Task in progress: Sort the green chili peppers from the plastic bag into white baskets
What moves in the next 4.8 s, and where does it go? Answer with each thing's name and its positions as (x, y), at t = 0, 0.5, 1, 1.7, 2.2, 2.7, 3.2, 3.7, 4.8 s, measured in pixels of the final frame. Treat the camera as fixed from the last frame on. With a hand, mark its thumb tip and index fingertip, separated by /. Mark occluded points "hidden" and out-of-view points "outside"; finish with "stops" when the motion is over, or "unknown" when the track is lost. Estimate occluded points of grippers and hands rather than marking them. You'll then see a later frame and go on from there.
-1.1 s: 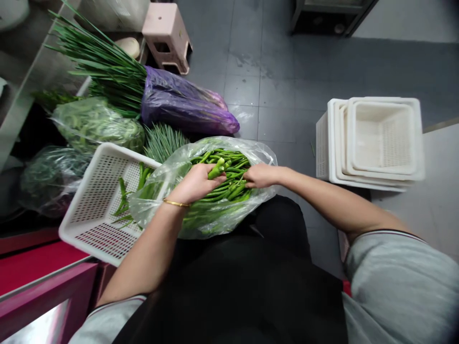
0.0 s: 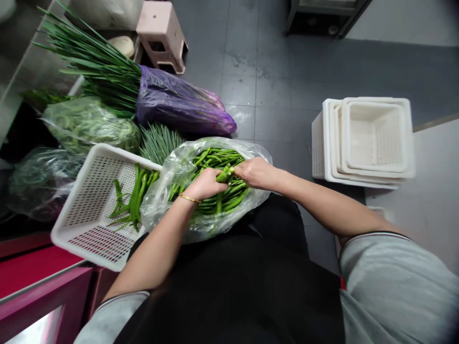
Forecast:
bunch of green chili peppers: (217, 180) (155, 148) (222, 174) (127, 211) (190, 176) (204, 178) (216, 178) (212, 179) (213, 186)
left hand: (226, 186)/(225, 184) (188, 155)/(184, 147) (233, 183)/(232, 178) (164, 231)/(180, 211) (209, 176)/(204, 173) (220, 181)/(218, 174) (229, 184)/(226, 174) (222, 182)/(222, 172) (223, 196)/(224, 185)
right hand: (240, 173)/(240, 176) (241, 178)/(244, 178) (234, 174)/(242, 174) (222, 184)/(222, 185) (245, 169)/(244, 171) (241, 180)/(244, 176) (230, 178)/(237, 180) (243, 173)/(245, 174) (236, 177)/(239, 178)

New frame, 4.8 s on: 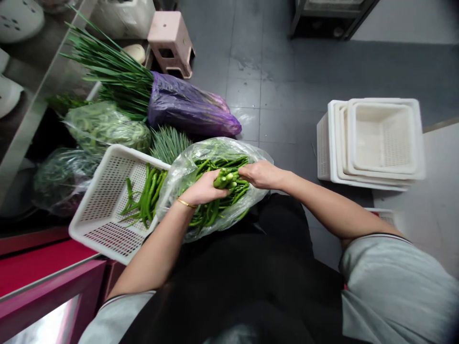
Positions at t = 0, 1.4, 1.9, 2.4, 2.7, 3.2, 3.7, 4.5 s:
bunch of green chili peppers: (220, 184) (179, 183) (185, 183) (207, 186) (219, 183) (187, 181) (171, 188) (7, 207)
left hand: (231, 194)/(230, 184) (188, 177)/(182, 158) (182, 168)/(174, 143) (216, 178)/(208, 157) (228, 174)/(223, 156) (182, 170)/(174, 150) (83, 163)/(127, 154) (5, 191)/outside
right hand: (242, 177)/(245, 178) (202, 168)/(209, 172) (211, 154)/(214, 147) (239, 173)/(244, 177) (220, 173)/(231, 178) (242, 193)/(251, 188) (189, 169)/(177, 156) (183, 211)/(175, 199)

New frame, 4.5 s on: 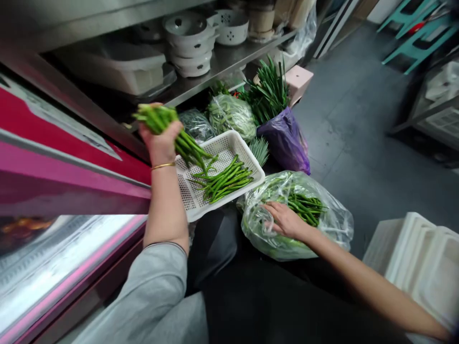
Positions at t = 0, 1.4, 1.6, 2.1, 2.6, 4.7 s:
clear plastic bag of green chili peppers: (297, 214) (444, 274) (344, 249) (351, 231) (340, 232) (316, 225)
bunch of green chili peppers: (174, 134) hidden (224, 178) stops
left hand: (201, 130)/(188, 115) outside (443, 249)/(431, 253) (407, 185)/(387, 189) (310, 229)/(321, 205) unknown
right hand: (265, 218)/(259, 203) (307, 249)/(303, 257) (283, 238)/(283, 244) (280, 250)/(281, 252) (282, 287)/(290, 290) (344, 209)/(344, 197)

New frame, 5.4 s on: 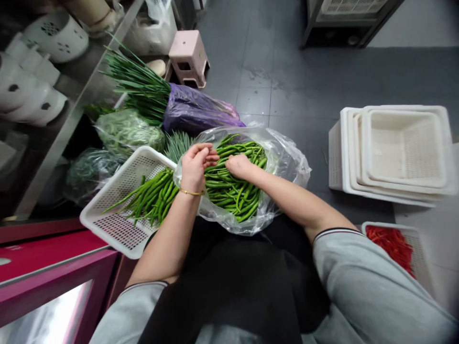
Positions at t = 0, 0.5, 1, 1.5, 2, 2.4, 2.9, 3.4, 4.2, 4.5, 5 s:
bunch of green chili peppers: hidden hidden (223, 148) (219, 132) (246, 147) (185, 150) (191, 171) (188, 184) (175, 176) (210, 184) (217, 188)
left hand: (211, 149)/(212, 146) (212, 165)/(214, 162) (242, 162)/(239, 158) (236, 145)/(239, 141) (242, 169)/(237, 173) (202, 148)/(205, 154) (204, 159)/(209, 152) (210, 172)/(207, 172) (168, 161)/(174, 161) (226, 171)/(224, 169) (239, 181)/(230, 181)
right hand: (231, 165)/(231, 166) (231, 167)/(233, 166) (226, 157)/(223, 151) (229, 153)/(240, 146) (230, 156)/(237, 161) (236, 177)/(241, 173) (214, 166)/(219, 168) (220, 193)/(222, 193) (248, 155)/(253, 156) (246, 153)/(249, 156) (204, 238)/(203, 235)

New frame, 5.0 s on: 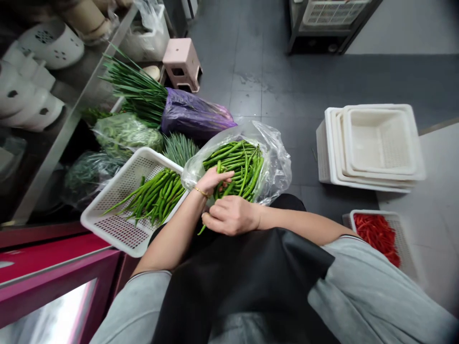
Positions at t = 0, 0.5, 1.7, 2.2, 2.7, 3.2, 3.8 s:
bunch of green chili peppers: (217, 182) (207, 180) (230, 174) (228, 168) (224, 172) (223, 170) (223, 169)
left hand: (237, 173)/(229, 175) (216, 172)/(222, 165) (243, 169)/(238, 167) (238, 166)/(237, 162) (236, 166)/(235, 161) (239, 164)/(235, 162) (236, 161)/(230, 158)
right hand: (209, 221)/(208, 220) (236, 164)/(239, 180) (243, 158)/(246, 159) (235, 152)/(235, 157) (250, 156)/(253, 157) (241, 149)/(243, 152) (241, 154)/(248, 151)

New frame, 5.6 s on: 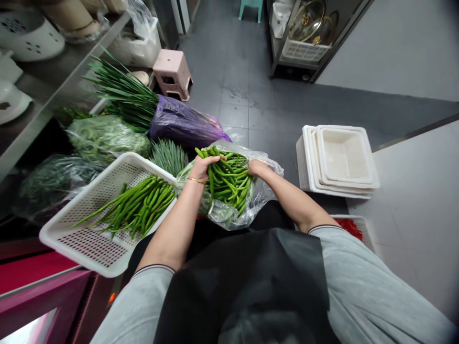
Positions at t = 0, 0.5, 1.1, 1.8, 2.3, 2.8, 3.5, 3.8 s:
clear plastic bag of green chili peppers: (231, 183) (231, 183) (231, 183) (238, 177) (234, 177) (228, 180) (233, 183) (231, 181)
bunch of green chili peppers: (214, 167) (222, 167) (218, 160) (72, 153) (131, 186) (140, 198) stops
left hand: (219, 157)/(220, 156) (228, 158)/(228, 154) (214, 146)/(211, 143) (41, 128)/(66, 128) (142, 175)/(132, 164) (143, 184)/(134, 175) (225, 174)/(228, 164) (228, 186)/(232, 173)
right hand: (245, 168)/(250, 166) (228, 152)/(231, 156) unknown

